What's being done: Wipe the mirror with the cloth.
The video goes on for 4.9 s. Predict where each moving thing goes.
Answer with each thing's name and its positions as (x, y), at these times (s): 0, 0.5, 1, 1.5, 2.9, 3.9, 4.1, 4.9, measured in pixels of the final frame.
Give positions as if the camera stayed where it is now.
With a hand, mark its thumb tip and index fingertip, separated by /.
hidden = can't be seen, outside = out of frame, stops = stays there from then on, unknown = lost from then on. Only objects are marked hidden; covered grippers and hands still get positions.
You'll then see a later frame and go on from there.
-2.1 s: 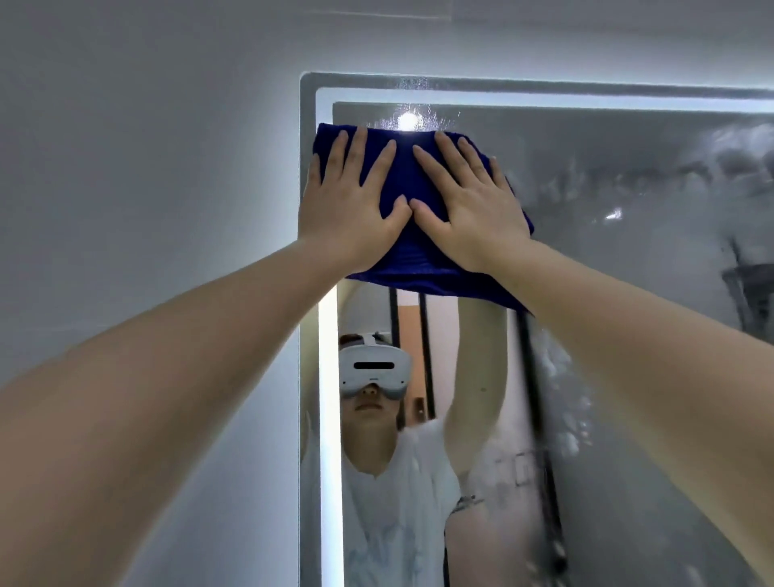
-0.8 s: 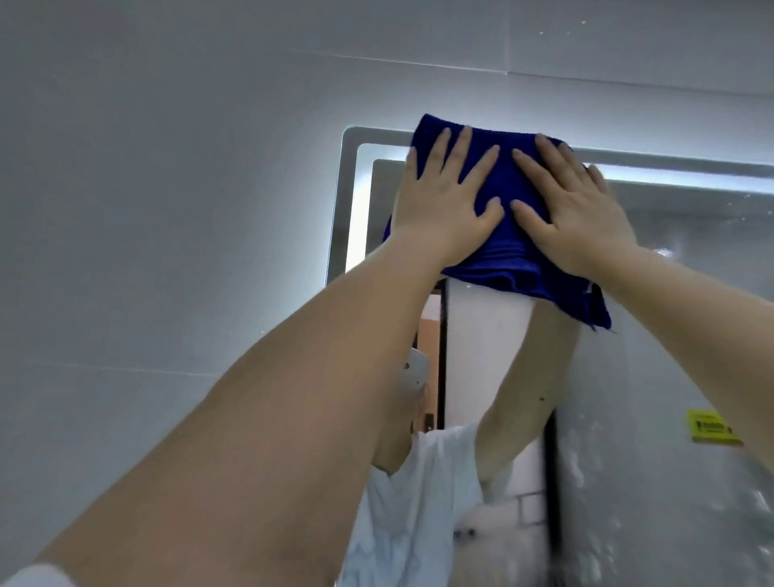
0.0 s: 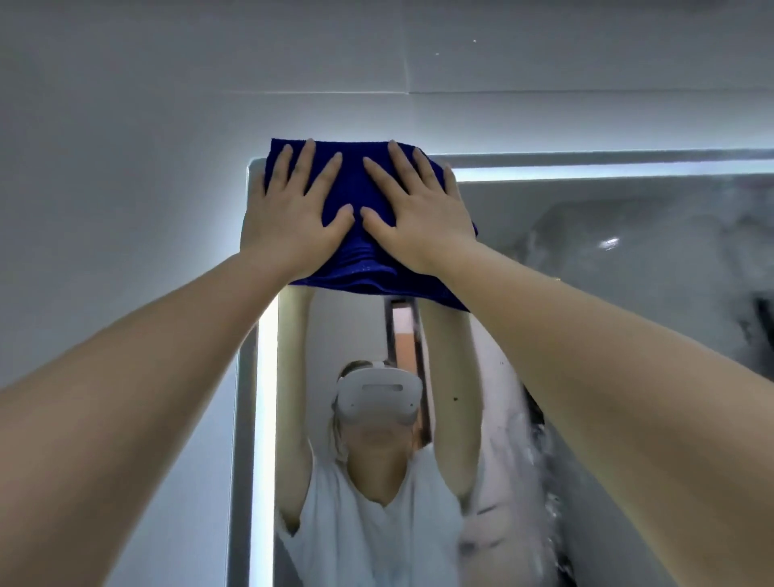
dark blue cloth: (358, 218) (444, 218) (597, 216) (598, 217) outside outside outside outside
left hand: (345, 200)/(332, 148) (437, 201)/(422, 148) (601, 200)/(582, 150) (603, 202)/(582, 152) outside outside outside outside
right hand: (365, 205)/(370, 153) (456, 207)/(457, 153) (619, 204)/(613, 154) (618, 206)/(613, 157) outside outside outside outside

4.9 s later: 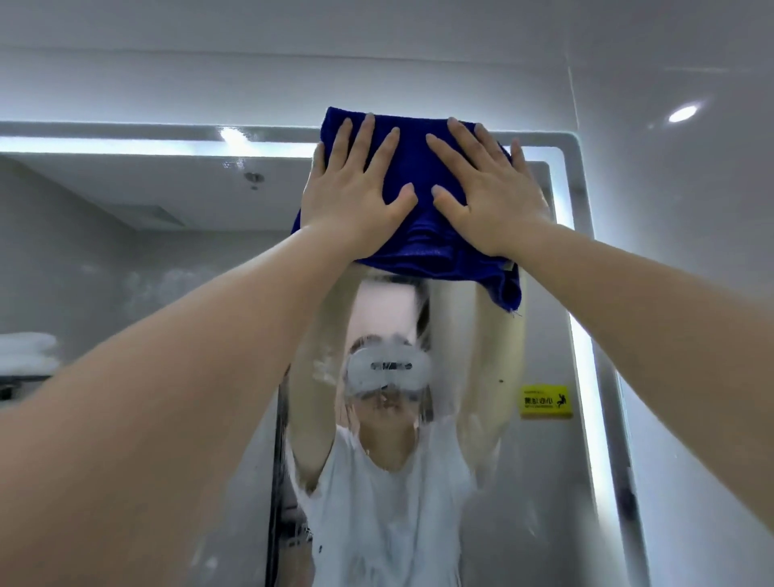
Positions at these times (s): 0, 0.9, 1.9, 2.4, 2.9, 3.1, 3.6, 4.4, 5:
dark blue cloth: (417, 197) (438, 296) (493, 291) (497, 293) (499, 196) (504, 260) (497, 419) (473, 425) (450, 353)
left hand: (409, 180)/(390, 122) (429, 284)/(414, 216) (486, 274)/(471, 210) (492, 281)/(477, 213) (496, 188)/(476, 132) (505, 255)/(487, 192) (487, 419)/(463, 340) (461, 426)/(440, 345) (439, 358)/(413, 286)
right hand: (435, 185)/(434, 131) (459, 294)/(457, 232) (516, 278)/(518, 220) (520, 286)/(517, 222) (521, 188)/(520, 134) (531, 249)/(533, 191) (526, 415)/(521, 345) (497, 421)/(495, 348) (479, 352)/(475, 288)

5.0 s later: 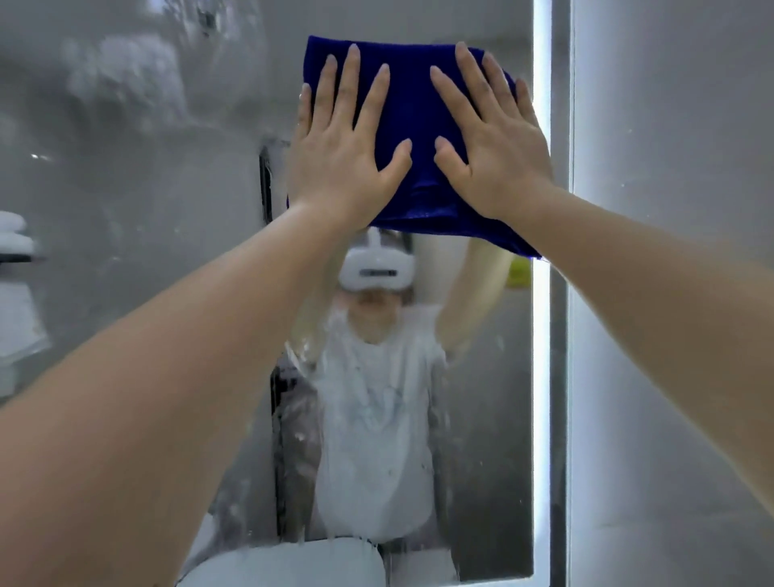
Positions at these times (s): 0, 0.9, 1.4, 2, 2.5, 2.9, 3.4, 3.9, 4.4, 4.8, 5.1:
dark blue cloth: (415, 140) (439, 366) (443, 488) (442, 512) (438, 558) (438, 575) (337, 571) (246, 578) (254, 577) (390, 575) (465, 567)
left hand: (402, 141)/(377, 62) (429, 371)/(404, 309) (427, 491)/(408, 433) (426, 517)/(404, 460) (423, 568)/(403, 512) (424, 585)/(402, 527) (323, 575)/(298, 514) (233, 581)/(212, 522) (242, 579)/(216, 523) (379, 580)/(350, 523) (451, 566)/(422, 513)
right hand: (442, 135)/(441, 68) (464, 364)/(469, 312) (463, 486)/(468, 436) (461, 513)/(468, 467) (459, 564)/(463, 514) (458, 574)/(463, 527) (364, 566)/(363, 518) (273, 576)/(277, 524) (282, 581)/(283, 529) (416, 582)/(406, 534) (493, 567)/(479, 524)

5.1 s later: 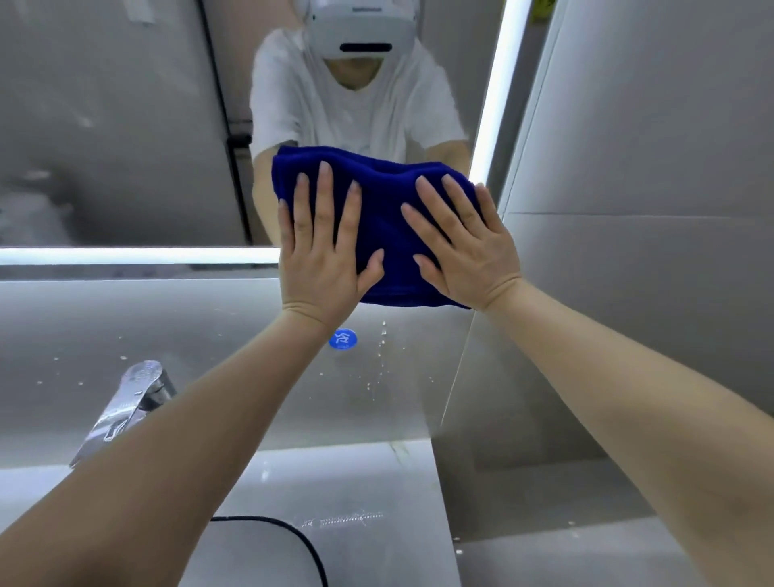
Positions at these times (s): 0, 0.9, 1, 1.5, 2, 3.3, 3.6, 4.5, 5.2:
dark blue cloth: (387, 232) (101, 223) (104, 223) (103, 198) outside (20, 9) outside outside outside
left hand: (374, 235)/(345, 178) (82, 231)/(33, 159) (89, 228)/(30, 154) (92, 193)/(26, 110) outside (29, 37)/outside outside unknown
right hand: (416, 237)/(408, 189) (138, 229)/(112, 164) (139, 229)/(114, 167) (140, 205)/(108, 136) outside (72, 42)/outside outside unknown

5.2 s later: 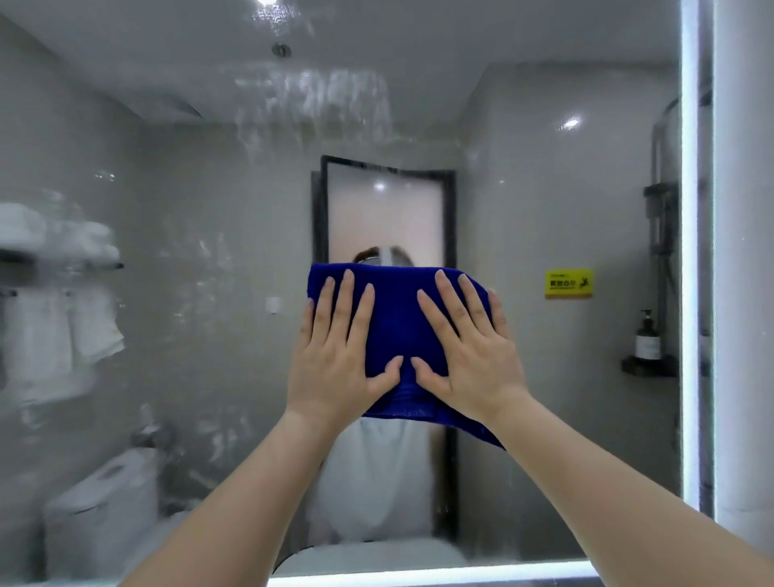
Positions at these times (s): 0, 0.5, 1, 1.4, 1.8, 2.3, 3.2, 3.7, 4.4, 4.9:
dark blue cloth: (399, 344) (399, 256) (401, 148) (401, 110) (406, 161) (416, 277) (432, 473) (439, 555) (386, 322) (394, 112)
left hand: (392, 351)/(360, 283) (396, 261)/(357, 194) (396, 152)/(362, 80) (397, 110)/(364, 39) (401, 164)/(370, 97) (412, 291)/(380, 230) (428, 481)/(399, 419) (433, 566)/(403, 503) (380, 328)/(351, 259) (394, 101)/(360, 23)
right hand: (415, 350)/(425, 288) (419, 262)/(417, 200) (421, 150)/(422, 84) (423, 110)/(426, 47) (428, 160)/(429, 100) (438, 284)/(439, 227) (453, 478)/(460, 426) (458, 560)/(463, 507) (406, 324)/(416, 266) (409, 101)/(420, 34)

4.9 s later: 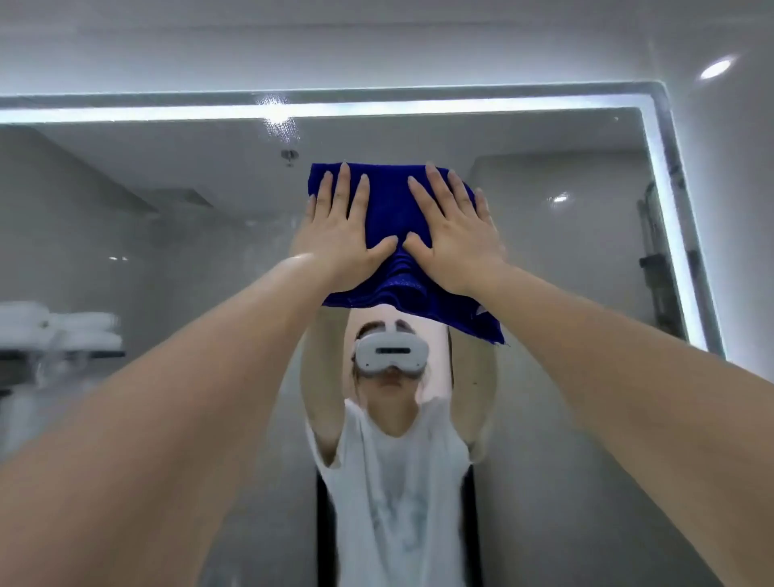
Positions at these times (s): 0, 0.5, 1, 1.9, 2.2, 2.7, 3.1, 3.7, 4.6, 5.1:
dark blue cloth: (394, 240) (392, 165) (391, 152) (411, 280) (416, 280) (514, 226) (594, 197) (565, 177) (193, 183) (199, 206)
left hand: (393, 232)/(361, 169) (391, 152)/(361, 93) (391, 137)/(360, 84) (410, 280)/(377, 218) (414, 278)/(381, 218) (517, 217)/(488, 154) (602, 184)/(575, 125) (571, 159)/(540, 105) (174, 173)/(144, 121) (177, 191)/(149, 139)
right hand: (408, 230)/(415, 174) (405, 151)/(410, 99) (409, 131)/(415, 84) (432, 272)/(434, 218) (436, 271)/(435, 217) (536, 212)/(537, 160) (619, 179)/(620, 129) (589, 149)/(590, 105) (194, 160)/(206, 112) (204, 197)/(216, 148)

